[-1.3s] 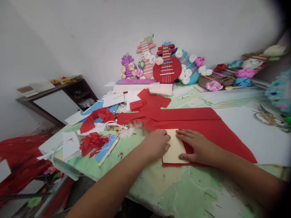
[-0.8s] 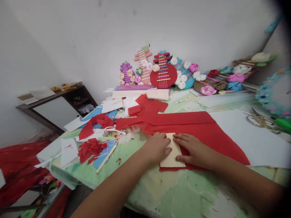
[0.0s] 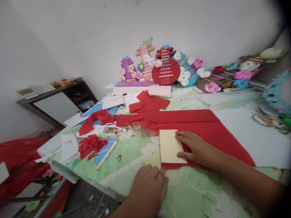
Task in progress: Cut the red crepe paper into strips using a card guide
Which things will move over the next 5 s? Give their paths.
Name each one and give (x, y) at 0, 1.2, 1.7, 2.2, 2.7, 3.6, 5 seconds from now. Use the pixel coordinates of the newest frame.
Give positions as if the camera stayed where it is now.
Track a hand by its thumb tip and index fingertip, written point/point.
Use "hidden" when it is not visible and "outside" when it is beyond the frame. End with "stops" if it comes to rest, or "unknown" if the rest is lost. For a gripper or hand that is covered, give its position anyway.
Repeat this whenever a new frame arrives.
green and black utility knife: (288, 123) (288, 123) (288, 123) (288, 123) outside (226, 109) (207, 120)
left hand: (163, 178)/(166, 172) (167, 176)/(167, 176) (174, 148)/(175, 148) (176, 151)/(182, 142) (177, 150)/(182, 142) (178, 150)/(180, 138) (181, 151)/(179, 139)
right hand: (178, 155)/(175, 136) (179, 157)/(173, 136) (181, 153)/(175, 136) outside outside (203, 108)/(198, 113) (182, 124)/(182, 123)

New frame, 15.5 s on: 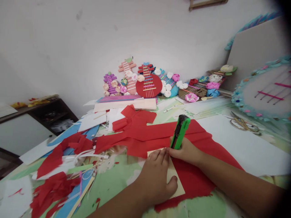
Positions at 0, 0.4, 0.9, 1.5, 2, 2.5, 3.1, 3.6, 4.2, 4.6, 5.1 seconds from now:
green and black utility knife: (180, 133) (178, 135) (179, 134) (177, 136) (176, 135) (209, 127) (193, 141) (189, 142) (188, 145) (192, 143) (188, 143)
right hand: (167, 149)/(175, 151) (167, 151)/(176, 151) (166, 149)/(176, 150) (166, 151)/(175, 152) (167, 152)/(175, 152) (173, 138)/(175, 139) (172, 150)/(180, 153) (171, 152)/(177, 155) (171, 153)/(176, 158) (173, 153)/(179, 157) (171, 153)/(178, 159)

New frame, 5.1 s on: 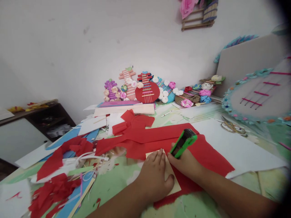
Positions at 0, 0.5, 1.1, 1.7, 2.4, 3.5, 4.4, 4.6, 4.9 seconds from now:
green and black utility knife: (183, 144) (179, 143) (186, 145) (188, 147) (183, 149) (180, 146) (205, 159) (205, 160) (206, 163)
right hand: (168, 152)/(174, 159) (168, 154)/(175, 160) (169, 157)/(176, 164) (172, 160)/(179, 167) (171, 163)/(177, 171) (170, 162)/(177, 168) (177, 168)/(182, 172) stops

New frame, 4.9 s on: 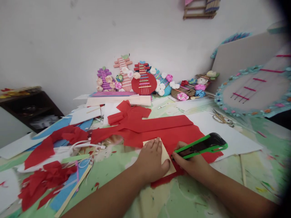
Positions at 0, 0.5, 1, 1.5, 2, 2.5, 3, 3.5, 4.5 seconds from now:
green and black utility knife: (201, 147) (201, 146) (200, 144) (198, 149) (200, 145) (200, 146) (209, 146) (202, 145) (199, 146)
right hand: (173, 153)/(179, 157) (174, 153)/(180, 156) (173, 153)/(179, 157) (172, 155)/(176, 158) (173, 153)/(178, 157) (173, 155)/(179, 159) (176, 154)/(184, 158) (174, 155)/(181, 160) (172, 156)/(179, 164)

